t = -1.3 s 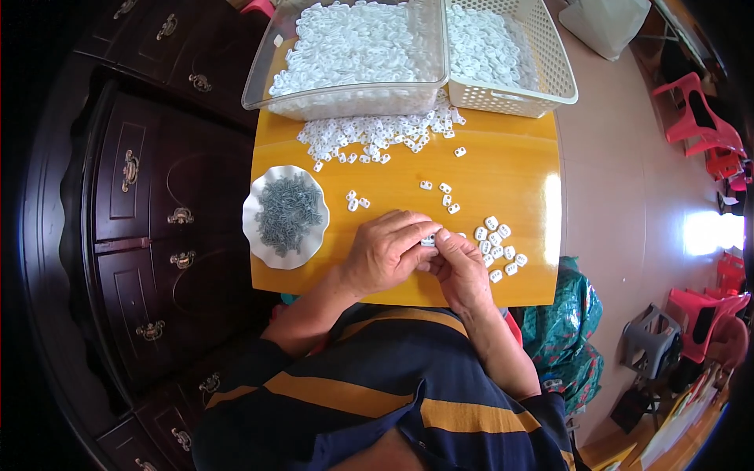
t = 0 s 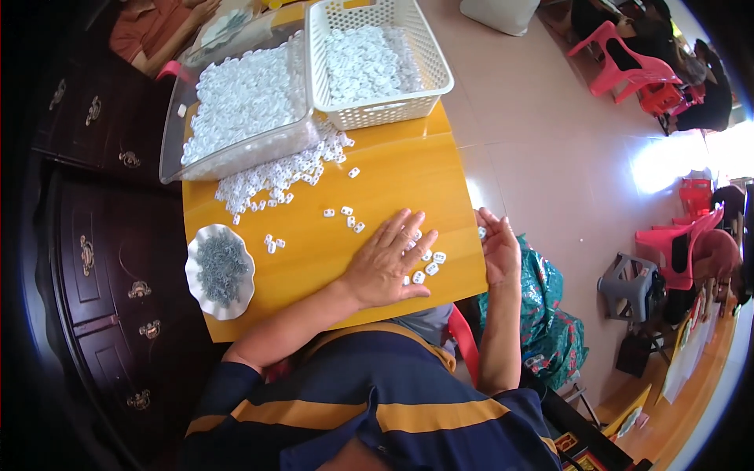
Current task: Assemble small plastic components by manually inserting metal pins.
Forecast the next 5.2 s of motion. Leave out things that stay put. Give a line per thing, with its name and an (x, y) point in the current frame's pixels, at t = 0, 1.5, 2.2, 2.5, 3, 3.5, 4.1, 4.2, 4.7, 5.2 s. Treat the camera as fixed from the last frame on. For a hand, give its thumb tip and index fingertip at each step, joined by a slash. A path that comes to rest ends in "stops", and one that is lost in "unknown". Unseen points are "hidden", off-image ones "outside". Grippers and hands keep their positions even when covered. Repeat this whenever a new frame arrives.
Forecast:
bunch of assembled white pieces: (424, 261) hidden hidden hidden hidden (479, 241) (515, 174) (503, 131) (329, 41) hidden
left hand: (426, 291)/(434, 233) (504, 255)/(489, 240) (501, 256)/(483, 240) (508, 252)/(490, 239) (522, 255)/(504, 244) (558, 212)/(515, 196) (340, 110)/(360, 122) (369, 174)/(378, 179) (358, 269)/(353, 268) (366, 270)/(360, 268)
right hand: (504, 216)/(481, 212) (460, 235)/(454, 225) (467, 227)/(462, 222) (464, 220)/(460, 216) (469, 213)/(464, 210) (477, 221)/(473, 225) (528, 151)/(519, 148) (516, 104)/(501, 97) (302, 55)/(310, 35) (263, 131)/(268, 95)

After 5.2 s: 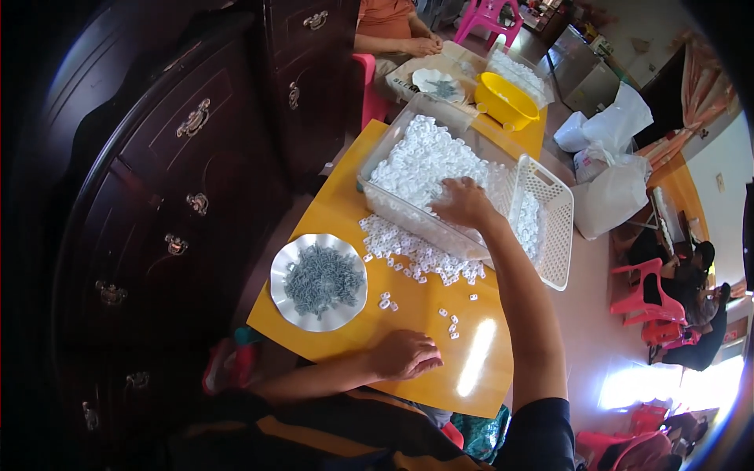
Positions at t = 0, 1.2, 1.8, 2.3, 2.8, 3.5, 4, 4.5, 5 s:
handful of white plastic pieces: hidden (527, 189) (531, 309) (484, 333) (470, 340) (469, 350) (469, 350) (460, 349) (454, 363)
left hand: (440, 364)/(435, 360) (434, 371)/(435, 359) (452, 339)/(465, 302) (448, 327)/(460, 297) (459, 321)/(474, 301) (439, 363)/(450, 330) (422, 380)/(440, 352) (419, 374)/(431, 346) (422, 374)/(431, 345)
right hand: (428, 209)/(444, 183) (502, 178)/(501, 183) (515, 295)/(510, 301) (477, 323)/(482, 321) (462, 333)/(473, 322) (523, 298)/(530, 287) (485, 302)/(489, 289) (463, 326)/(469, 314) (449, 339)/(453, 331)

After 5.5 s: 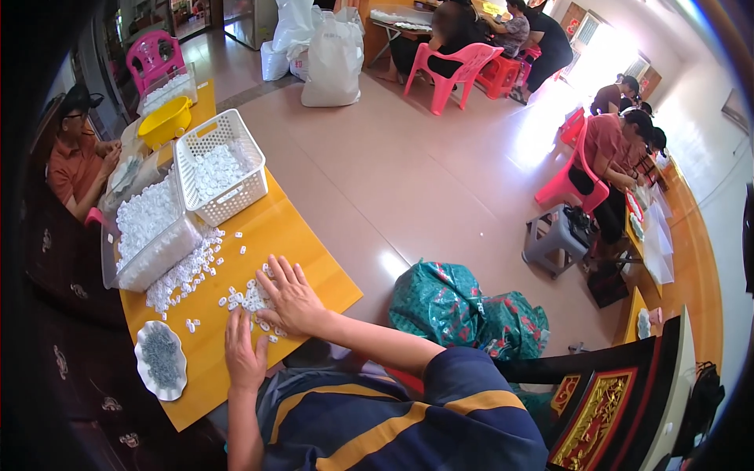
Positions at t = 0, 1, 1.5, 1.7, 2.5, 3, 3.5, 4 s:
left hand: (264, 336)/(246, 312) (266, 337)/(247, 314) (269, 339)/(249, 317) (263, 343)/(246, 319) (179, 353)/(169, 335) (164, 363)/(154, 348) (174, 369)/(152, 351) (170, 365)/(164, 356)
right hand: (260, 312)/(262, 270) (257, 286)/(260, 253) (254, 264)/(261, 233) (248, 281)/(245, 262) (244, 312)/(249, 304) (262, 294)/(255, 291) (268, 270)/(263, 274) (259, 272)/(255, 271)

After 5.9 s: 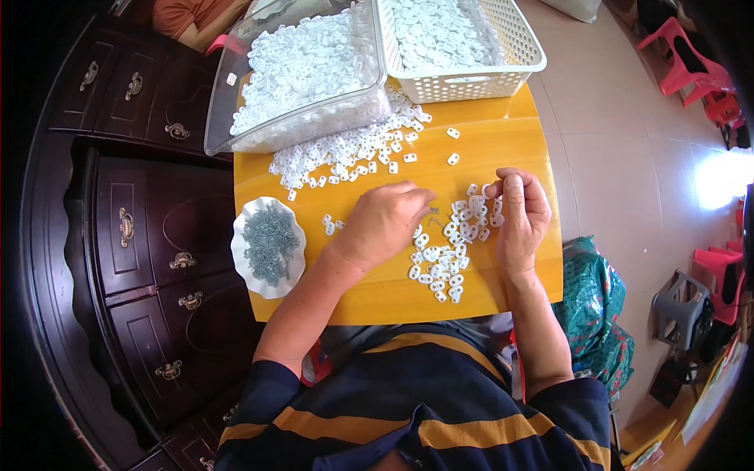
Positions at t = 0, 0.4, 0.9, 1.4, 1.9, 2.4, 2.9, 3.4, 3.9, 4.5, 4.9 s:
left hand: (425, 211)/(429, 200) (425, 210)/(429, 199) (420, 200)/(429, 194) (365, 201)/(373, 192) (272, 243)/(272, 240) (277, 237)/(270, 237) (343, 272)/(344, 268) (418, 316)/(415, 309) (422, 306)/(429, 295) (416, 309)/(428, 300) (418, 304)/(424, 294)
right hand: (511, 177)/(499, 173) (510, 177)/(499, 172) (510, 177)/(497, 172) (507, 169)/(495, 165) (505, 175)/(495, 173) (514, 216)/(506, 210) (456, 274)/(444, 266) (431, 296)/(421, 299) (437, 288)/(422, 287) (433, 288)/(431, 297) (429, 293)/(428, 299)

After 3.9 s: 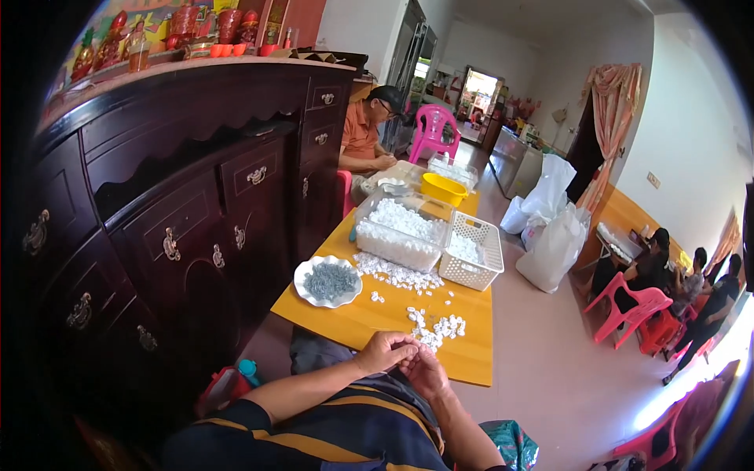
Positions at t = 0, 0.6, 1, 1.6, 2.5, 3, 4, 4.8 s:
left hand: (414, 348)/(419, 346) (411, 347)/(419, 346) (410, 349)/(416, 345) (409, 346)/(406, 345) (399, 335)/(397, 338) (338, 287)/(337, 281) (393, 349)/(390, 348) unknown
right hand: (424, 346)/(412, 347) (421, 346)/(417, 352) (417, 349)/(413, 355) (413, 349)/(406, 355) (411, 348)/(407, 353) (419, 344)/(414, 350) (427, 354)/(431, 351) (423, 351)/(428, 353)

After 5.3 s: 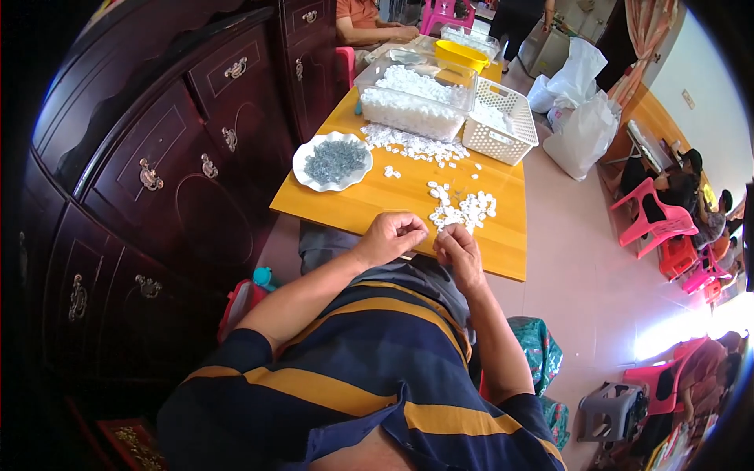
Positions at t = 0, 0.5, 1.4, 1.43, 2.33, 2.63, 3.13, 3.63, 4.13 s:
right hand: (442, 233)/(440, 241) (432, 238)/(428, 247) (430, 246)/(425, 252) (430, 246)/(425, 253) (429, 236)/(424, 243) (431, 235)/(429, 238) stops

